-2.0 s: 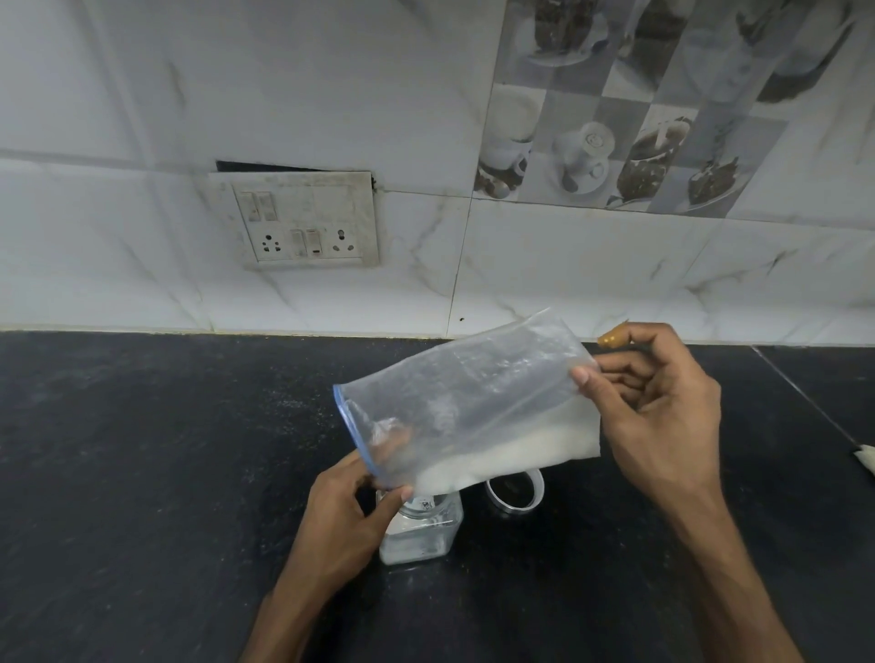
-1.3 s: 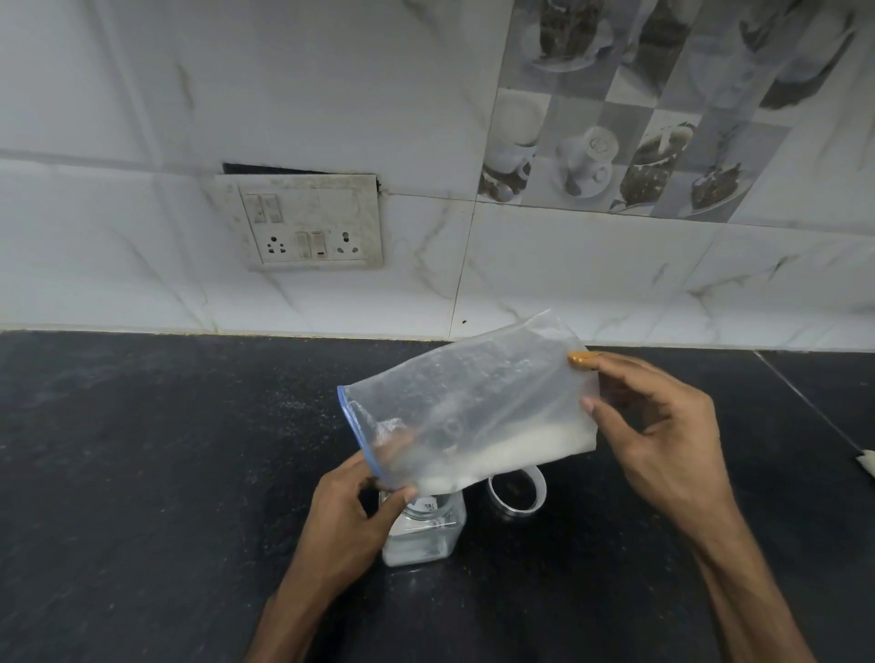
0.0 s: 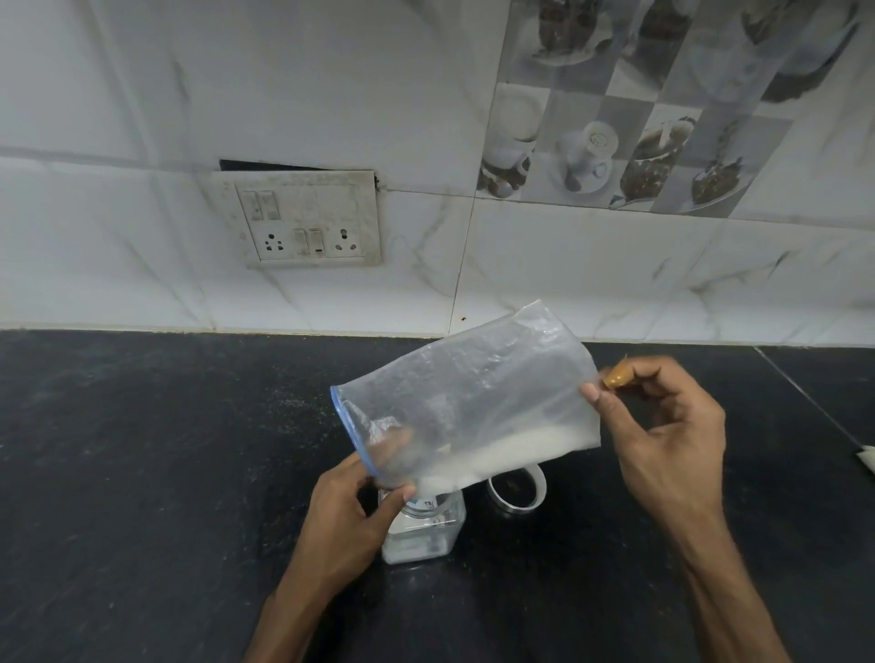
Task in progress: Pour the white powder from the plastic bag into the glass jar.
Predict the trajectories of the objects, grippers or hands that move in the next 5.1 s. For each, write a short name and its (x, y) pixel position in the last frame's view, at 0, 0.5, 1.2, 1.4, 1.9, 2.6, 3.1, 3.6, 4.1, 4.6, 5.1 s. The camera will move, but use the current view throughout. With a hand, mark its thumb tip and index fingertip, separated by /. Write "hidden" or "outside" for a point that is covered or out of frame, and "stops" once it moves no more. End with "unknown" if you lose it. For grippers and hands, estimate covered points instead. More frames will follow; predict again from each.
right hand: (583, 389)/(601, 382) (586, 385)/(591, 371) (583, 389)/(587, 376) (580, 389)/(586, 377) (582, 391)/(588, 380) (578, 387)/(585, 376) (581, 387)/(591, 379) (584, 387)/(594, 377) (586, 388)/(596, 379) (574, 411)/(615, 345) (582, 403)/(626, 354)

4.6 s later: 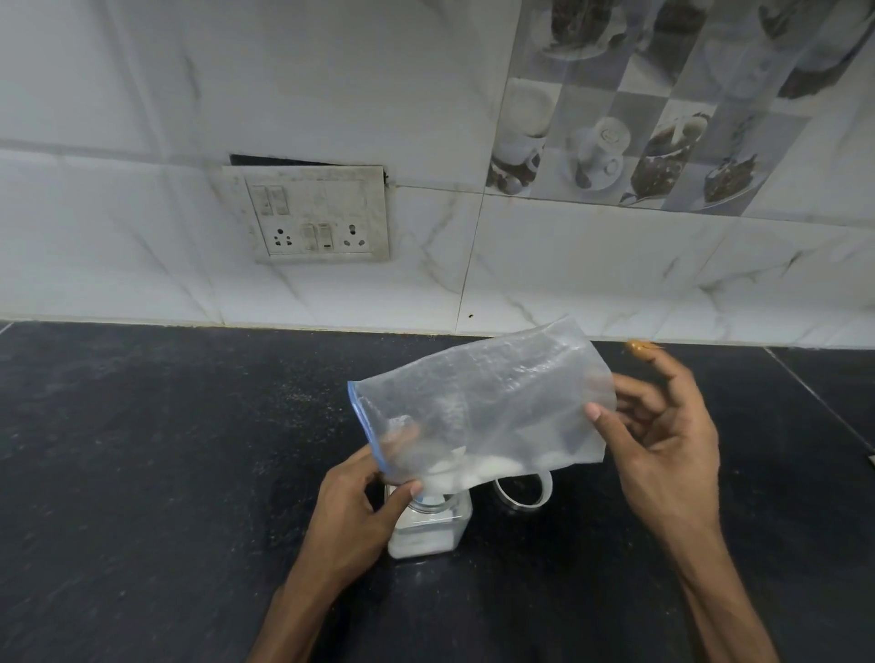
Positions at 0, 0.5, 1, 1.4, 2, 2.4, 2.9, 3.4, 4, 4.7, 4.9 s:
clear plastic zip bag with blue seal: (487, 407) (483, 405) (489, 402) (489, 404) (485, 399) stops
right hand: (582, 408)/(626, 343) (592, 400)/(637, 352) (595, 400)/(632, 357) (602, 411)/(601, 401) (596, 415)/(615, 376) (598, 413)/(613, 377) (587, 419)/(593, 383) (586, 430)/(607, 368) (579, 429)/(604, 381) (578, 428)/(606, 397) (570, 434)/(616, 396)

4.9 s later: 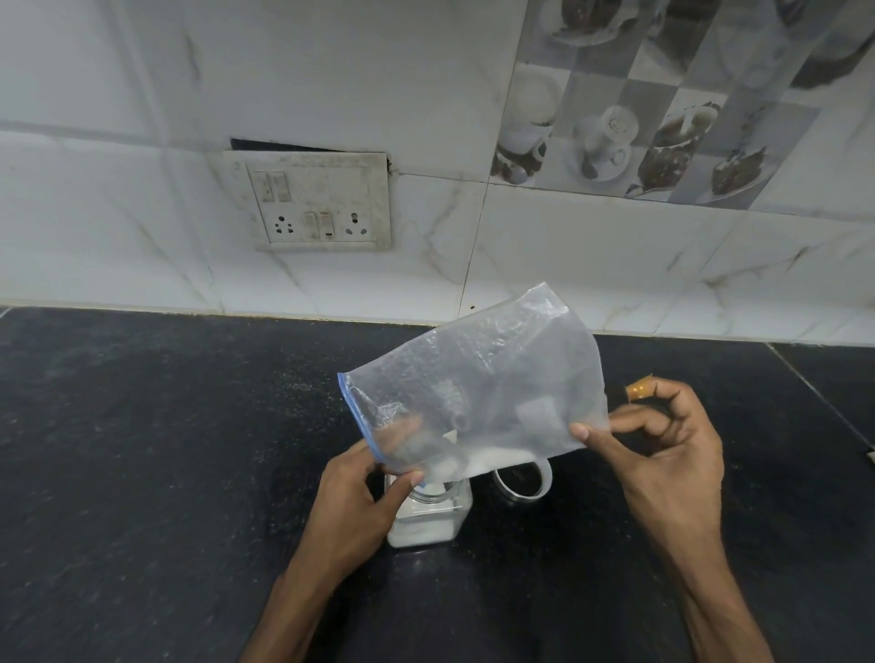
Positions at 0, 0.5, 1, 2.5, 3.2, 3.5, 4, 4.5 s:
right hand: (573, 426)/(620, 389) (577, 420)/(614, 397) (577, 422)/(613, 395) (576, 445)/(615, 400) (573, 426)/(618, 396) (575, 422)/(619, 400) stops

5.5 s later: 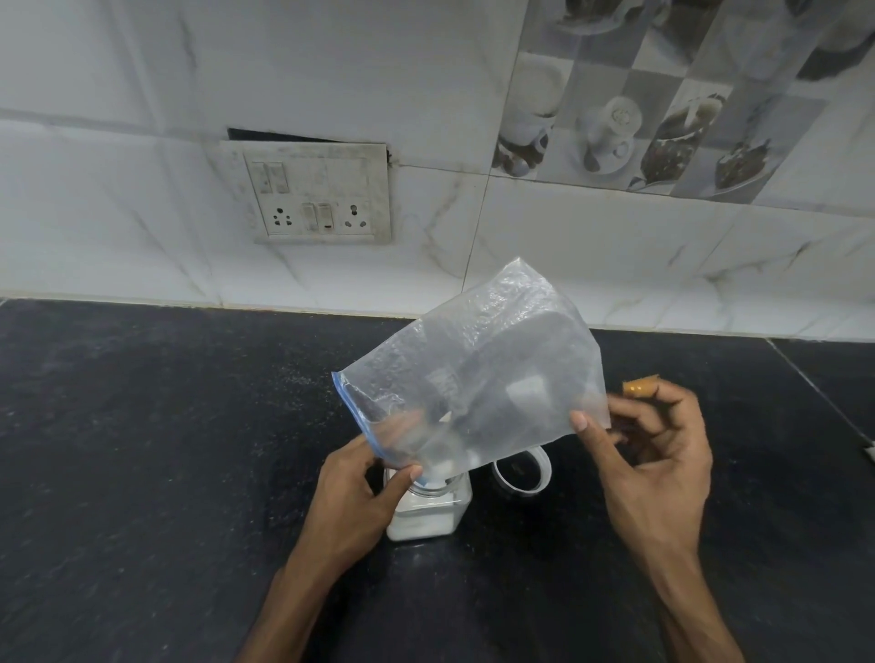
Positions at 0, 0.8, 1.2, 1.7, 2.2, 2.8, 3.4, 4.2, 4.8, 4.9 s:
clear plastic zip bag with blue seal: (480, 372) (479, 370) (479, 371) (483, 377) (477, 375) (460, 368) (471, 366) (479, 378) stops
left hand: (423, 465)/(426, 441) (422, 466)/(423, 426) (424, 465)/(423, 435) (420, 467)/(420, 439) (420, 466)/(420, 429) (420, 468)/(425, 445) (420, 468)/(421, 450) (422, 467)/(417, 411) (421, 466)/(415, 409) (423, 466)/(425, 417)
right hand: (573, 418)/(629, 384) (533, 441)/(560, 413) (530, 441)/(557, 416) (490, 454)/(503, 442) (478, 443)/(488, 433) (441, 452)/(465, 431) (498, 436)/(525, 392) (565, 398)/(589, 363) (570, 401)/(601, 373) (566, 395)/(600, 361)

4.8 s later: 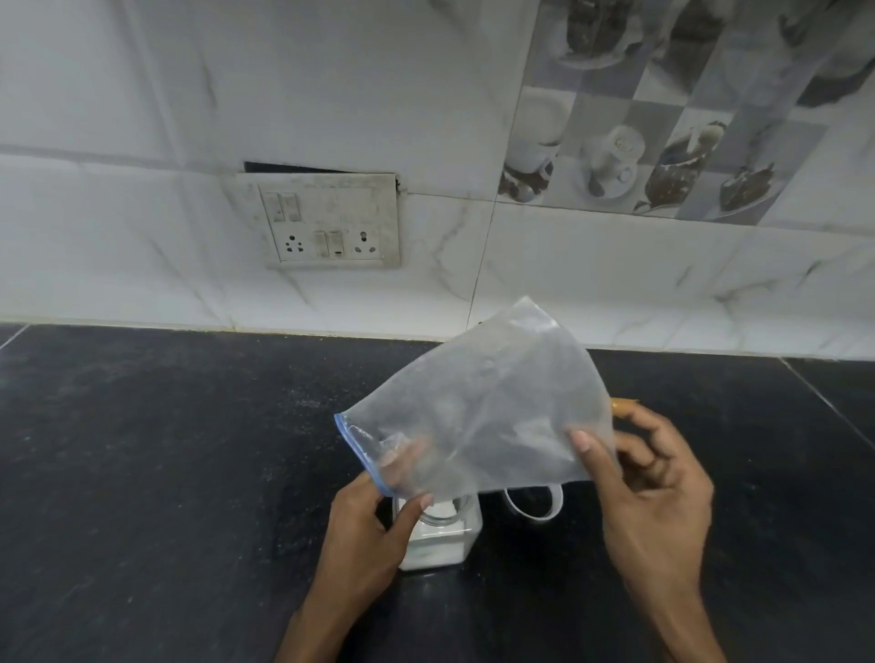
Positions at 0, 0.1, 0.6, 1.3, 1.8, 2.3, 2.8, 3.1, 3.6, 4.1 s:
clear plastic zip bag with blue seal: (484, 407) (487, 406) (496, 410) (448, 330) (399, 363) (432, 358) (423, 401) (431, 415) (446, 414) (458, 451)
left hand: (431, 494)/(424, 437) (432, 493)/(434, 445) (429, 491)/(423, 437) (371, 331)/(388, 315) (350, 289)/(370, 237) (355, 356)/(334, 321) (346, 368)/(349, 357) (357, 369)/(360, 372) (399, 396)/(410, 381) (387, 424)/(410, 428)
right hand: (580, 430)/(611, 401) (575, 424)/(610, 389) (593, 423)/(646, 380) (592, 371)/(678, 283) (450, 372)/(450, 358) (482, 366)/(507, 323) (491, 397)/(532, 310) (473, 422)/(481, 327) (454, 399)/(448, 391) (498, 423)/(487, 428)

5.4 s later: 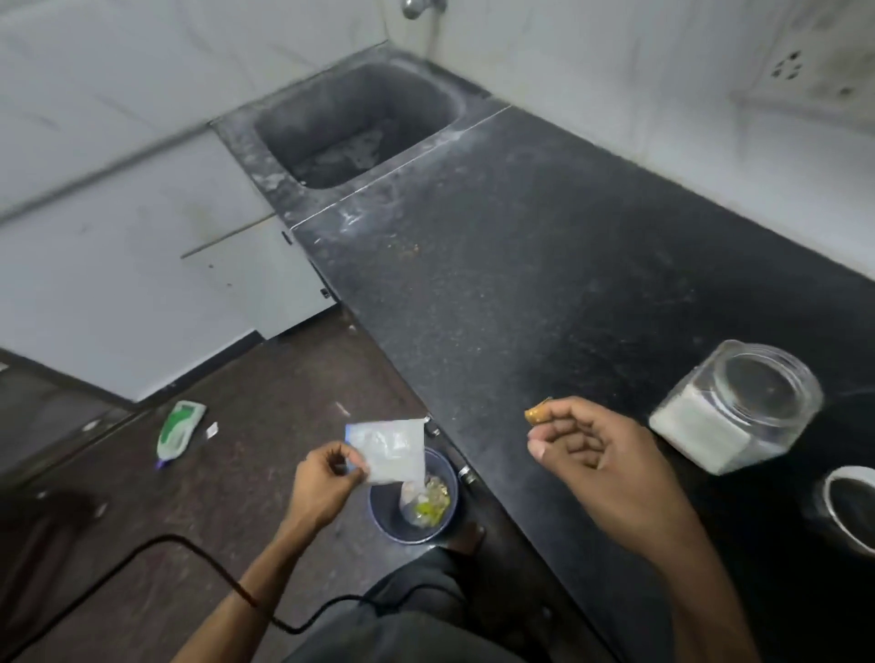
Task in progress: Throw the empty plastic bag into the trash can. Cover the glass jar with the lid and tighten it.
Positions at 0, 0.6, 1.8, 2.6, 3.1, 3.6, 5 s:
clear plastic zip bag with blue seal: (387, 451) (390, 478) (379, 409) hidden hidden hidden hidden
round metal jar lid: (850, 509) (850, 509) (850, 509) (850, 509) outside outside (779, 376)
left hand: (362, 479)/(363, 478) (375, 485)/(374, 477) (368, 221)/(362, 208) outside (833, 461)/(820, 338) (817, 454)/(800, 334) (777, 440)/(769, 330)
right hand: (530, 446)/(526, 423) (454, 432)/(450, 402) (524, 355)/(526, 329) outside (805, 473)/outside outside (701, 386)/(796, 357)

